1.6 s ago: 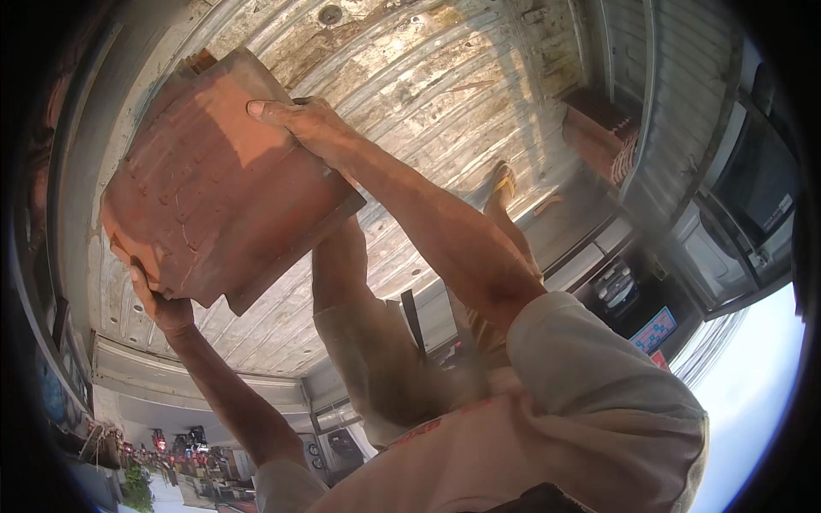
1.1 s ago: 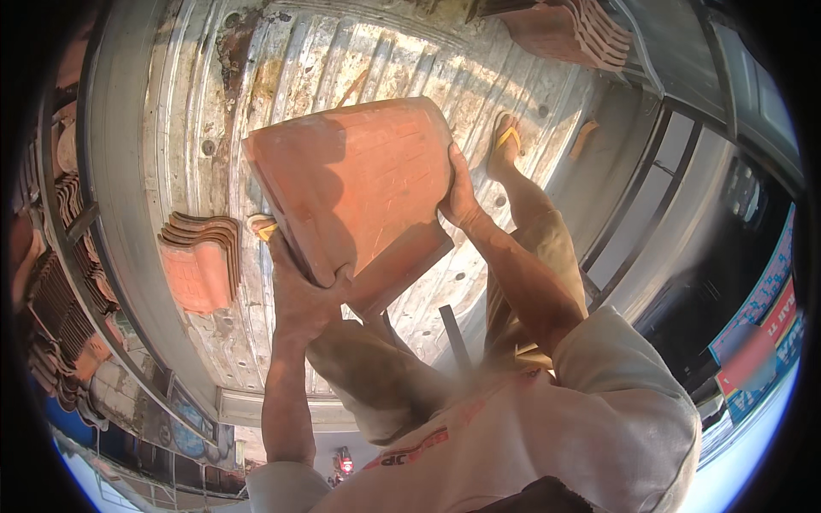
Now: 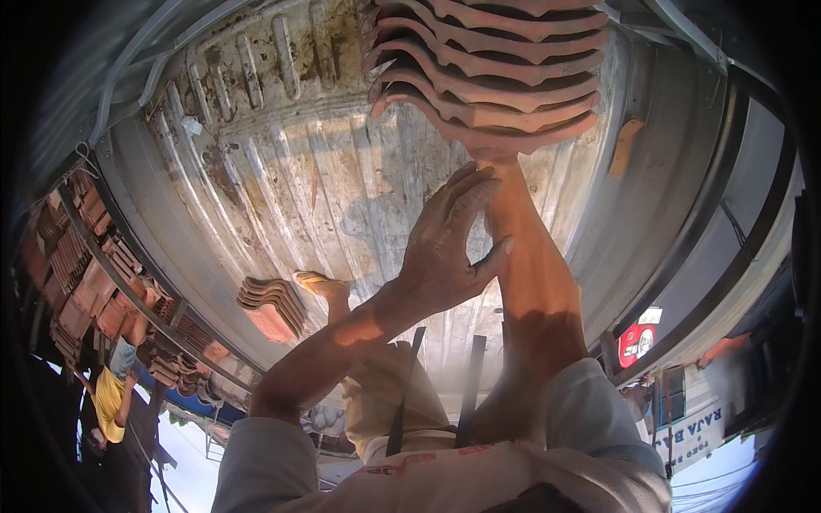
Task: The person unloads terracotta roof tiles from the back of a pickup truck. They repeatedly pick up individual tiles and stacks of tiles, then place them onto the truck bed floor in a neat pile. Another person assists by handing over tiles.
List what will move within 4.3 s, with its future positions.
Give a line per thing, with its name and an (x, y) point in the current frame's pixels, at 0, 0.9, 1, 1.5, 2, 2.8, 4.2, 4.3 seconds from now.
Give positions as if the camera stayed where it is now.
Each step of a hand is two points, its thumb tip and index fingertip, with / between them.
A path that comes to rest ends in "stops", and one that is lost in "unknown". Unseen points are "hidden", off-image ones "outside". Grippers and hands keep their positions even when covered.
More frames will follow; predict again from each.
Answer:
bunch of matte terracotta roof tiles: (488, 115) (486, 75) stops
bunch of three terracotta roof tiles: (269, 314) (269, 314) (269, 314) (272, 319) (273, 322) (356, 309) (505, 155) (507, 151)
left hand: (507, 243)/(493, 175) (342, 250)/(346, 241) (300, 301)/(310, 294) (287, 339)/(296, 333) (277, 339)/(286, 328) (346, 361)/(319, 328) (372, 113)/(398, 107) (371, 117)/(396, 112)
right hand: (445, 117)/(464, 78) (549, 125)/(526, 123) (533, 136)/(512, 137) (265, 304)/(268, 284) (260, 311)/(268, 289) (404, 282)/(412, 247) (474, 179)/(476, 173) (472, 179)/(480, 173)

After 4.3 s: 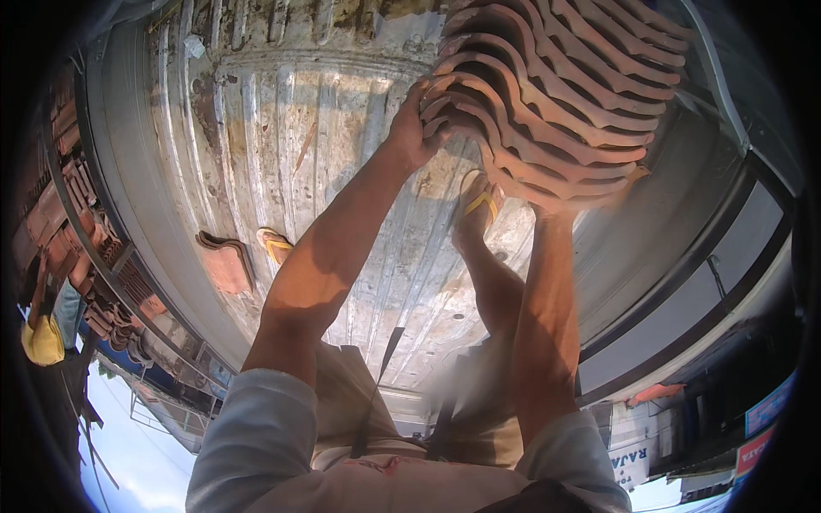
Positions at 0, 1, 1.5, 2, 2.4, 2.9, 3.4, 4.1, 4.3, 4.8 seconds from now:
bunch of matte terracotta roof tiles: (557, 115) (557, 115) (559, 105) (537, 110) (533, 104) (535, 105) (546, 108) stops
bunch of three terracotta roof tiles: (539, 164) (542, 165) (539, 162) (509, 156) (503, 154) (500, 151) (523, 150) stops
pair of terracotta roof tiles: (224, 263) (224, 263) (224, 263) (224, 263) (224, 263) (224, 263) (224, 263) (224, 263) (226, 259) (221, 282)
left hand: (419, 80)/(443, 86) (424, 69)/(419, 80) (499, 47)/(451, 23) (475, 50)/(437, 52) (485, 61)/(462, 57) (482, 58)/(462, 55) (390, 182)/(398, 176) (241, 298)/(251, 296) (231, 280)/(245, 275) (216, 304)/(210, 288)
right hand: (485, 180)/(490, 176) (501, 180)/(489, 179) (635, 164)/(625, 162) (610, 170)/(613, 172) (604, 172)/(606, 178) (607, 174)/(606, 180) (641, 153)/(618, 147) (251, 242)/(267, 228) (222, 241)/(229, 220) (235, 245)/(251, 238)

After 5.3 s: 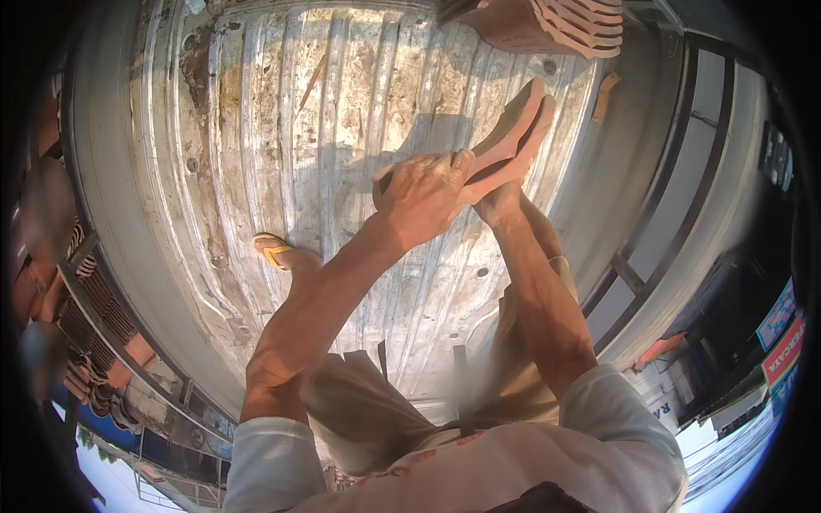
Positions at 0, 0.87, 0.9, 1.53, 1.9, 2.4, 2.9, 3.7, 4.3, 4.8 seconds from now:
pair of terracotta roof tiles: (494, 151) (527, 79) (524, 78) (529, 72) (536, 95) (536, 82) (525, 54) hidden hidden hidden
left hand: (452, 193)/(457, 160) (546, 61)/(508, 63) (543, 62)/(504, 64) (469, 113)/(430, 126) (537, 39)/(508, 44) (536, 34)/(506, 40) (277, 309)/(292, 306) (138, 316)/(152, 301) unknown
right hand: (502, 144)/(483, 138) (536, 69)/(528, 64) (542, 71)/(529, 66) (626, 97)/(594, 104) (613, 53)/(583, 55) (600, 60)/(572, 61) (594, 251)/(594, 252) (362, 88)/(387, 91) unknown

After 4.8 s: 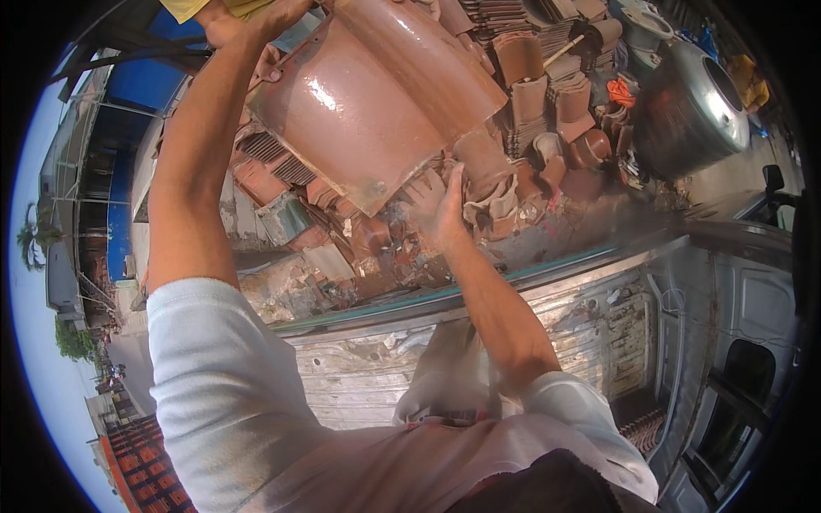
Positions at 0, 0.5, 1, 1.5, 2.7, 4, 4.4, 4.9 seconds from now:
bunch of glazed brown roof tiles: (375, 103) (490, 264) (562, 475) (572, 471) (585, 457) (597, 442) stops
left hand: outside (431, 155)/(438, 138) (586, 437)/(590, 409) (569, 465)/(564, 456) (595, 438)/(584, 436) (510, 390)/(501, 390) (498, 365)/(489, 364) (446, 175)/(404, 148)
right hand: (462, 168)/(421, 166) (551, 308)/(519, 278) (576, 496)/(566, 474) (555, 495)/(552, 477) (581, 466)/(577, 453) (581, 455)/(575, 461) (608, 388)/(607, 392) (586, 231)/(576, 235)

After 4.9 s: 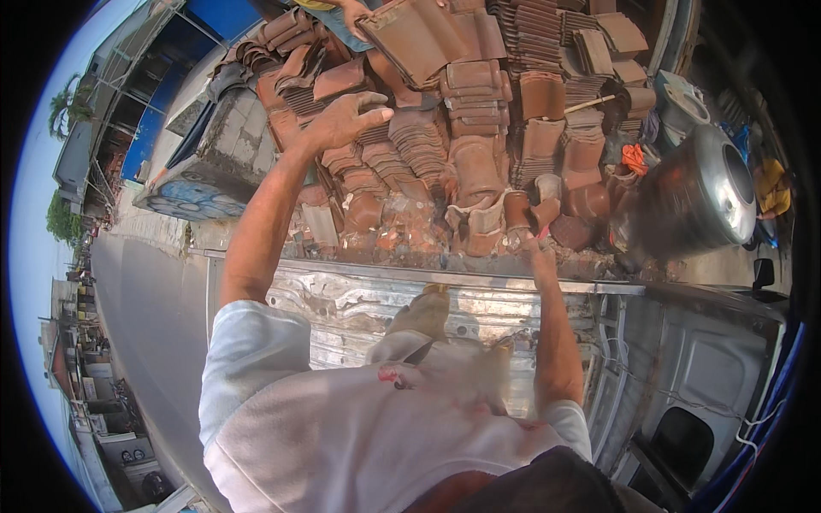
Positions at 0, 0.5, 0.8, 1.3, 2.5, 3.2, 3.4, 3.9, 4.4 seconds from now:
bunch of glazed brown roof tiles: (413, 36) (417, 72) (441, 152) (439, 432) (458, 483) (467, 485) (464, 482) (474, 476) (474, 476)
left hand: (386, 115)/(374, 100) outside/(430, 16) (414, 68)/(428, 80) (474, 380)/(481, 372) (452, 472)/(453, 464) (479, 472)/(469, 466) (479, 471)/(469, 461) (412, 432)/(410, 426) (376, 373)/(371, 371)
right hand: (528, 234)/(520, 239) (466, 128)/(440, 111) (477, 205)/(461, 195) (434, 453)/(431, 434) (457, 492)/(458, 482) (471, 493)/(475, 485) (465, 494)/(460, 484) outside (440, 459)/(436, 462)

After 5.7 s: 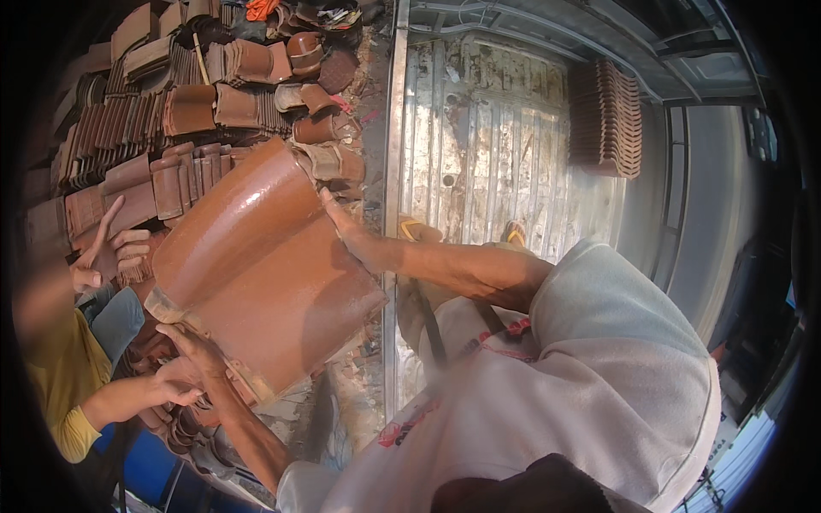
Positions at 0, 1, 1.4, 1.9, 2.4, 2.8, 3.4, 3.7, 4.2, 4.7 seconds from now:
bunch of glazed brown roof tiles: (267, 269) (630, 250) (621, 229) (610, 201) (617, 192) (614, 185) (614, 185) hidden hidden hidden
bunch of glazed brown roof tiles: hidden hidden hidden hidden hidden hidden hidden hidden (110, 291) (181, 294)
left hand: (163, 317)/(179, 293) (607, 232)/(589, 226) (621, 223)/(607, 218) (607, 201)/(596, 200) (609, 183)/(600, 189) (606, 202)/(592, 206) (520, 250)/(515, 257) (446, 237)/(434, 243) (177, 339)/(182, 336) (107, 319)/(120, 301)
right hand: (330, 192)/(325, 203) (642, 262)/(626, 264) (631, 233)/(619, 234) (615, 186)/(605, 187) (623, 182)/(615, 180) (640, 208)/(633, 216) (618, 210)/(618, 214) (567, 144)/(566, 144) (343, 135)/(348, 139) (242, 235)/(226, 258)

